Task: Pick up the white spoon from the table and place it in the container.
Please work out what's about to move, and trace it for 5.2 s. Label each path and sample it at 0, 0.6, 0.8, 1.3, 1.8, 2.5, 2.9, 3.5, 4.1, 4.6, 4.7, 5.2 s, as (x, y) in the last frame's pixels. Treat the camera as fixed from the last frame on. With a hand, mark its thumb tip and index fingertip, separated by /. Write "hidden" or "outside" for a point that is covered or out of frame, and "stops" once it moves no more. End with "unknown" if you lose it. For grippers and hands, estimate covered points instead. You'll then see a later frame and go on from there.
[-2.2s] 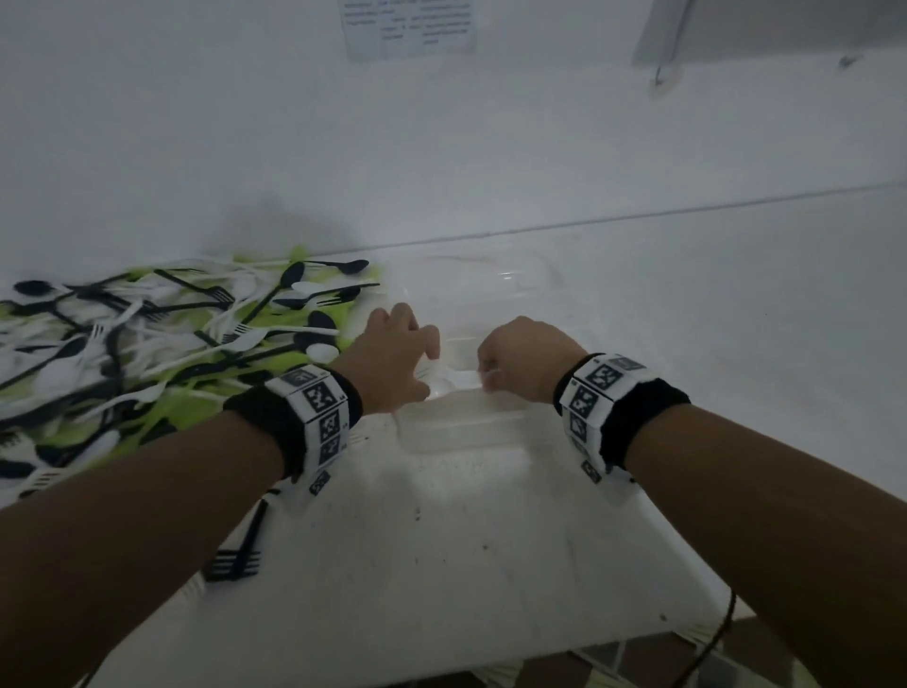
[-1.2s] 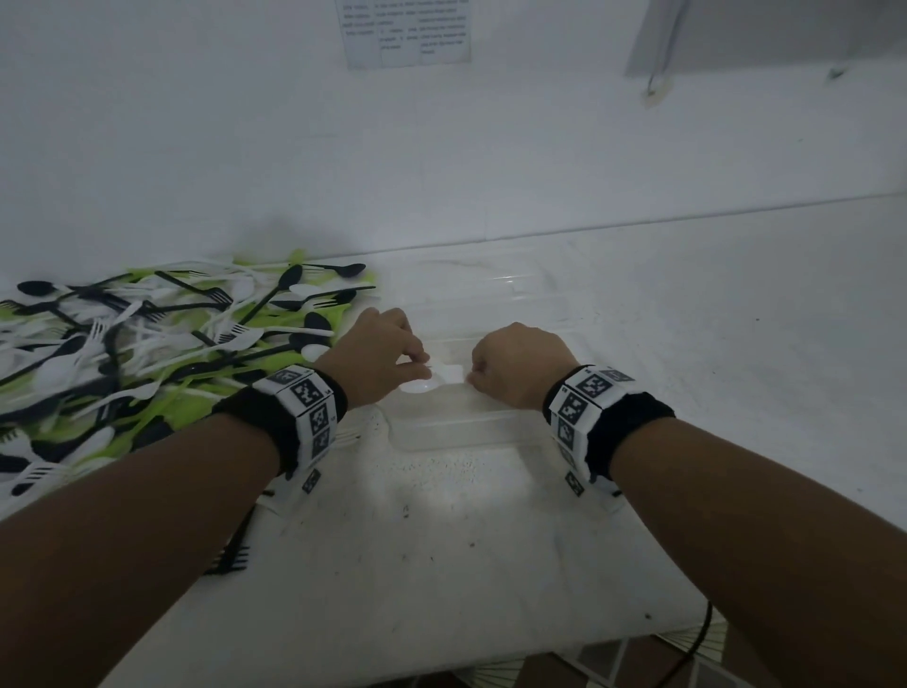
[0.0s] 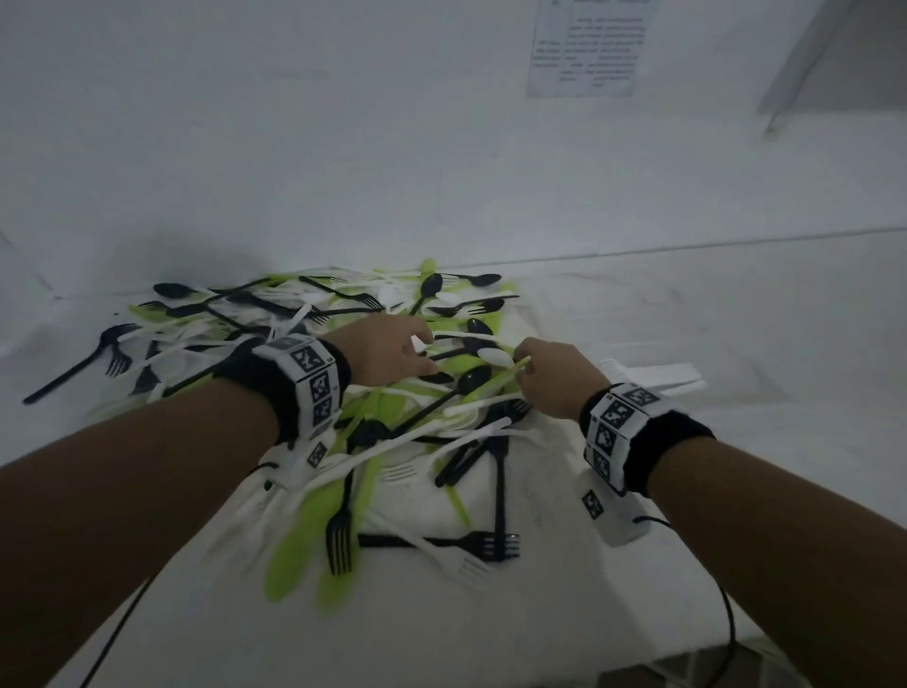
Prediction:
bunch of white plastic spoons: hidden hidden hidden hidden (448, 381) (411, 355) (376, 333) (404, 336) (304, 315) (255, 427) (251, 432) (229, 428)
bunch of white plastic spoons: (497, 357) (495, 350) (494, 348) (523, 316) (485, 353) (471, 327) (454, 324) (449, 329) (372, 353) (323, 371) (304, 399) (278, 397)
left hand: (439, 364)/(430, 345) (453, 372)/(452, 377) (467, 426)/(450, 427) (442, 403)/(479, 397) (455, 394)/(452, 381) (392, 345)/(381, 358) (354, 347)/(351, 352) (388, 353)/(381, 347) (311, 323)/(303, 336) (258, 451)/(252, 455) (264, 458)/(252, 462) (243, 455)/(228, 455)
right hand: (521, 371)/(520, 360) (512, 386)/(521, 385) (513, 359)/(518, 357) (532, 333)/(533, 325) (493, 366)/(502, 364) (477, 340)/(482, 352) (469, 330)/(472, 348) (461, 329)/(465, 343) (373, 366)/(395, 382) (324, 380)/(321, 379) (308, 409)/(318, 415) (291, 414)/(308, 416)

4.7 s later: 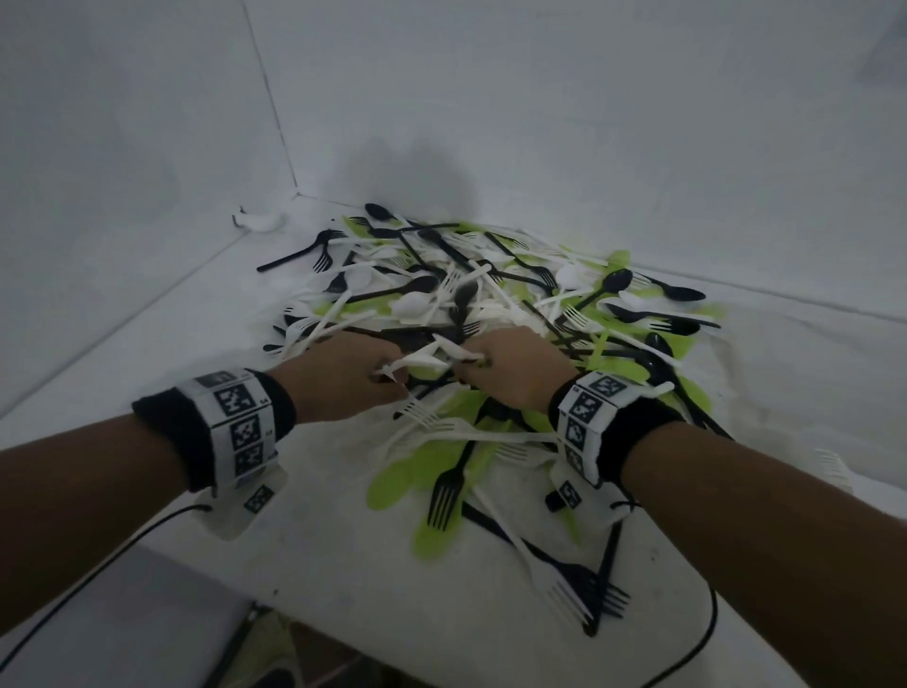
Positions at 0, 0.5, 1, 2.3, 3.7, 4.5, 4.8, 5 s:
bunch of white plastic spoons: (405, 363) (389, 351) (291, 317) (338, 275) (439, 282) (455, 291) (510, 314) (535, 353)
bunch of white plastic spoons: (458, 350) (439, 341) (355, 386) (393, 310) (507, 307) (612, 284) (647, 323) (660, 337)
left hand: (409, 390)/(398, 390) (391, 380)/(381, 375) (308, 337)/(307, 345) (377, 315)/(370, 325) (462, 326)/(451, 341) (439, 329)/(451, 309) (501, 336)/(496, 330) (515, 355)/(515, 358)
right hand: (459, 362)/(463, 371) (444, 361)/(458, 370) (362, 400)/(368, 384) (383, 323)/(394, 331) (454, 343)/(460, 342) (612, 319)/(615, 326) (663, 344)/(670, 354) (681, 353)/(682, 368)

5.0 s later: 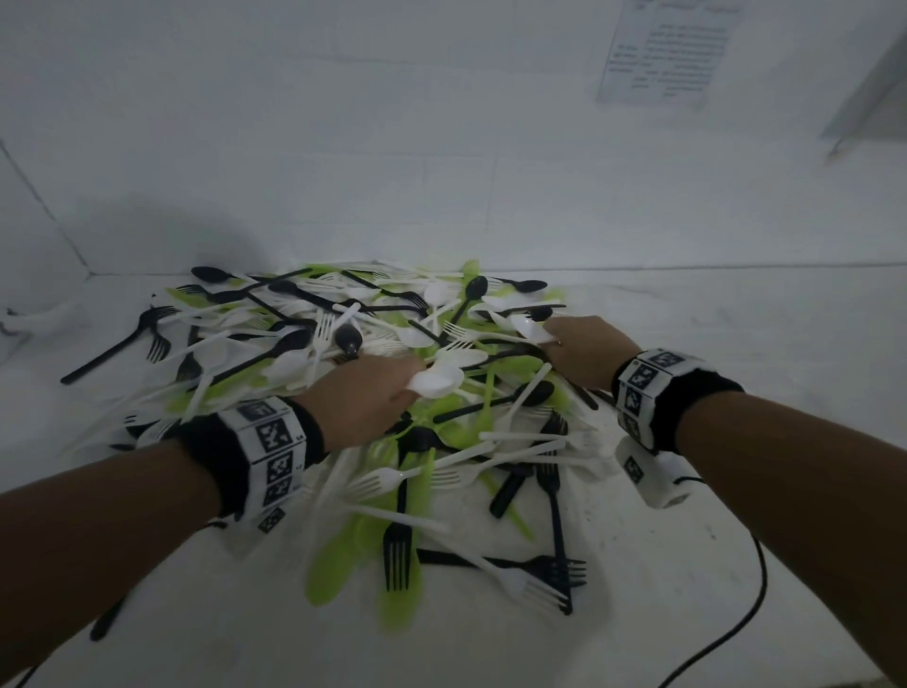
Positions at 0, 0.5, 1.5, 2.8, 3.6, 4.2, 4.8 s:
bunch of white plastic spoons: (435, 377) (481, 411) (411, 390) (381, 360) (421, 349) (403, 318) (406, 330)
bunch of white plastic spoons: (530, 329) (518, 338) (483, 330) (471, 303) (499, 271) (460, 287) (489, 210)
black plastic spoon: (472, 294) (472, 294) (472, 294) (472, 294) (472, 294) (476, 274) (480, 252)
left hand: (417, 385)/(417, 388) (491, 432)/(480, 420) (409, 411)/(414, 402) (386, 370)/(365, 382) (396, 345)/(399, 336) (394, 333)/(389, 325) (395, 347)/(379, 347)
right hand: (549, 337)/(554, 350) (526, 376)/(542, 367) (496, 364)/(501, 338) (483, 321)/(494, 333) (499, 291)/(507, 301) (480, 313)/(490, 313) (490, 229)/(501, 246)

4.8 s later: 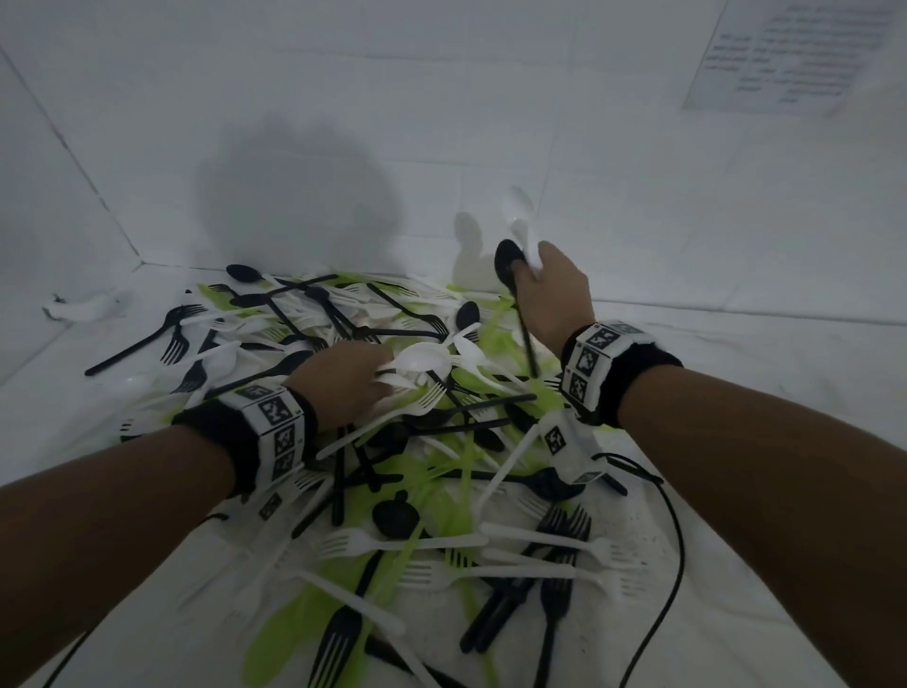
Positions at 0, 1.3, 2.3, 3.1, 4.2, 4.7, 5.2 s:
bunch of white plastic spoons: (414, 365) (414, 367) (279, 332) (244, 385) (364, 368) (511, 389) (510, 397)
bunch of white plastic spoons: (526, 237) (465, 316) (362, 320) (355, 360) (454, 329) (615, 335) (639, 380)
black plastic spoon: (513, 281) (472, 396) hidden hidden hidden hidden hidden
left hand: (398, 383)/(382, 380) (395, 376)/(392, 365) (292, 349)/(292, 309) (240, 406)/(257, 377) (360, 389)/(351, 383) (533, 421)/(532, 434) (531, 425)/(542, 426)
right hand: (524, 259)/(535, 279) (466, 349)/(478, 346) (358, 343)/(371, 361) (365, 402)/(387, 405) (460, 362)/(474, 364) (556, 355)/(574, 381) (581, 404)/(582, 425)

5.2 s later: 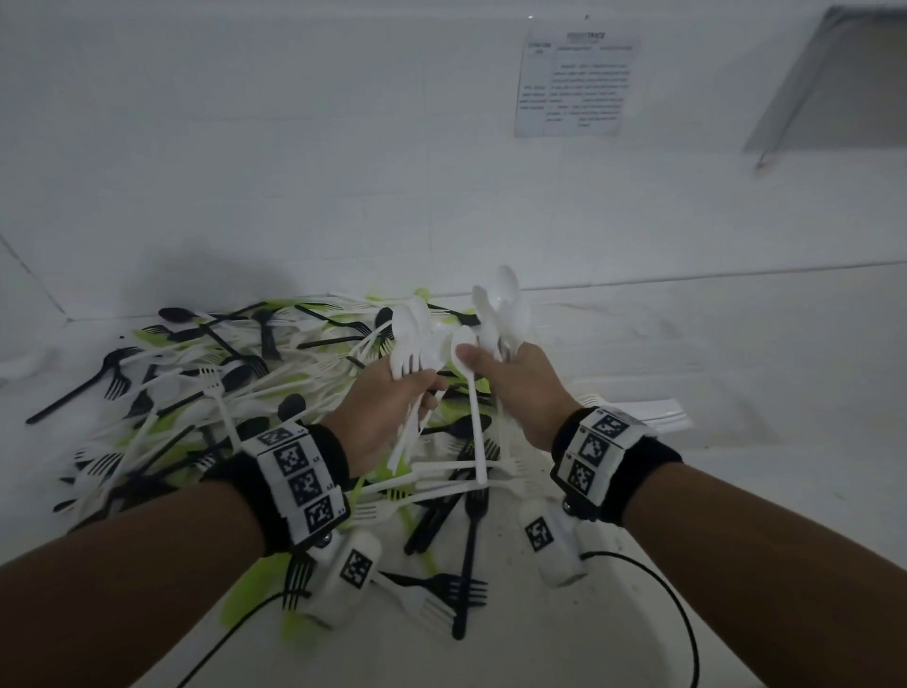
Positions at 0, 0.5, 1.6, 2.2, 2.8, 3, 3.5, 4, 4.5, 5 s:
bunch of white plastic spoons: (412, 355) (424, 364) (387, 358) (435, 386) (405, 400) (413, 398) (382, 386) (373, 384) (369, 386) (368, 390)
bunch of white plastic spoons: (499, 323) (494, 324) (471, 330) (469, 327) (457, 330) (446, 334) (473, 332) (454, 347) (437, 376) (370, 393)
left hand: (431, 373)/(441, 373) (444, 380)/(457, 391) (411, 354)/(403, 367) (432, 361)/(457, 365) (429, 350)/(415, 353) (432, 363)/(415, 343) (379, 359)/(382, 347) (379, 338)/(376, 338) (366, 348)/(366, 335) (378, 305)/(353, 318)
right hand: (464, 349)/(467, 364) (453, 341)/(446, 356) (435, 340)/(436, 352) (433, 345)/(428, 360) (444, 344)/(455, 343) (438, 375)/(428, 358) (454, 347)/(443, 364) (435, 369)/(437, 368) (416, 378)/(402, 401) (400, 377)/(376, 369)

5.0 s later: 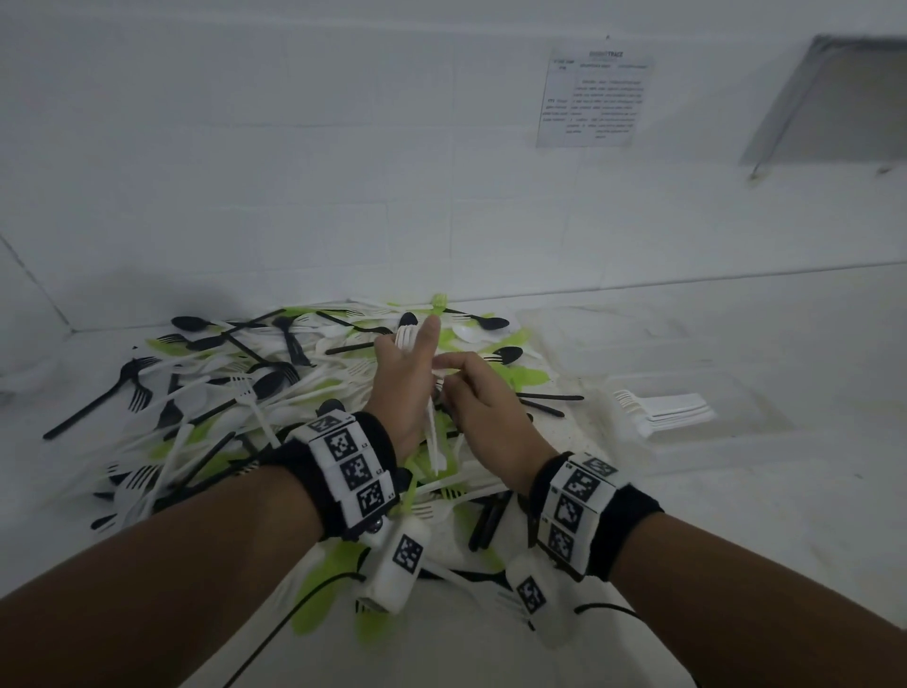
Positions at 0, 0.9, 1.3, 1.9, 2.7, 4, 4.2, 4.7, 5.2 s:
bunch of white plastic spoons: (424, 390) (579, 349) (704, 389) (691, 417) (665, 418) (651, 415) (651, 415) hidden hidden
bunch of white plastic spoons: (427, 393) (579, 349) (704, 389) (691, 417) (665, 418) (651, 415) (651, 415) hidden hidden
left hand: (443, 305)/(397, 321) (565, 344)/(571, 331) (683, 394)/(685, 381) (627, 410)/(640, 365) (636, 395)/(630, 375) (599, 368)/(578, 333) (528, 366)/(497, 339) (420, 356)/(412, 335) (417, 352)/(410, 350)
right hand: (456, 376)/(432, 369) (609, 370)/(603, 369) (706, 400)/(692, 385) (709, 423)/(698, 413) (676, 418)/(673, 413) (660, 371)/(650, 365) (589, 335)/(585, 310) (484, 350)/(494, 341) (485, 341)/(489, 345)

